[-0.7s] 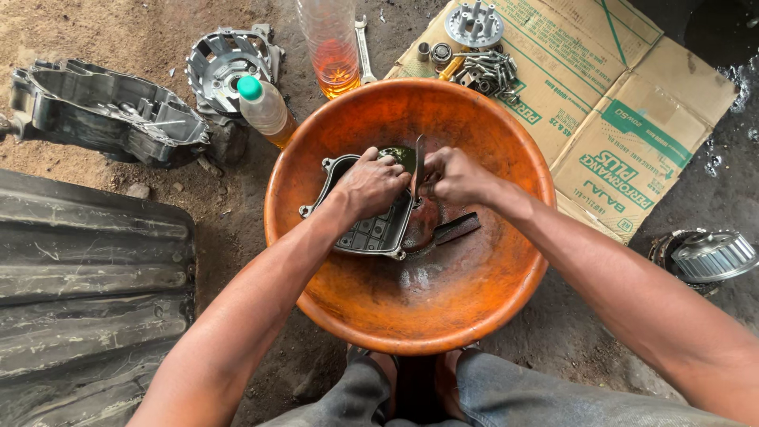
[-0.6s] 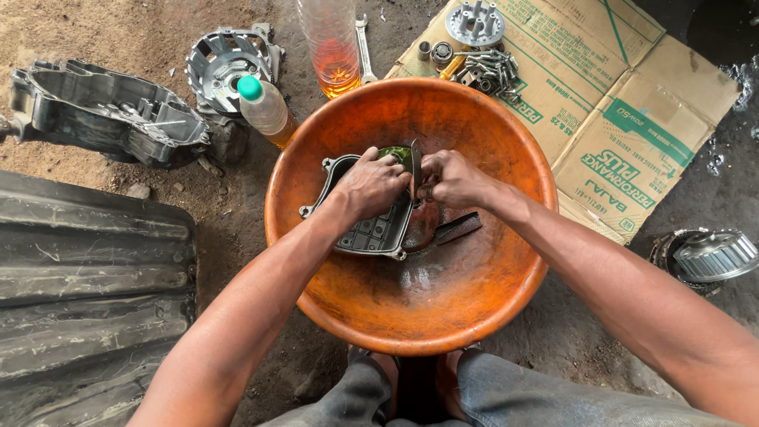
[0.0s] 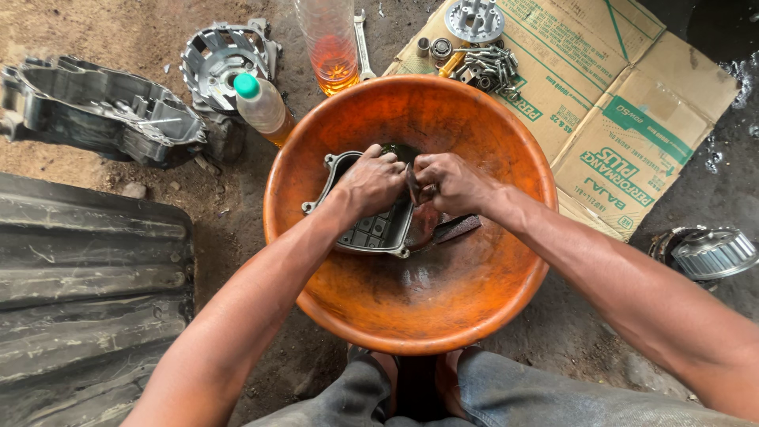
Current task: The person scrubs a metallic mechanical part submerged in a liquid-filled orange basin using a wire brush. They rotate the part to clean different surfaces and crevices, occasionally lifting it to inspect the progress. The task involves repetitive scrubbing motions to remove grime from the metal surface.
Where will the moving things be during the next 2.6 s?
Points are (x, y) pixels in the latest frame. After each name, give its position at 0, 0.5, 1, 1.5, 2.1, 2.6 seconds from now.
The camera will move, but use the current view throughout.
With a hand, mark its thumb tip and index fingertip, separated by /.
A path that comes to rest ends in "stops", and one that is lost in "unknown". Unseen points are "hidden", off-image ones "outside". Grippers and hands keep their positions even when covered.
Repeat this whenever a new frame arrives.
thin flat metal scraper blade: (412, 184) (409, 184) (408, 132) (378, 156) (387, 153) (408, 152)
left hand: (396, 187)/(397, 184) (394, 188)/(397, 184) (392, 187)/(400, 182) (378, 193)/(388, 176) (383, 191)/(391, 183) (386, 186)/(395, 177)
right hand: (416, 205)/(420, 200) (421, 190)/(411, 195) (420, 156)/(419, 139) (405, 166)/(382, 145) (409, 183)/(403, 154) (437, 188)/(419, 165)

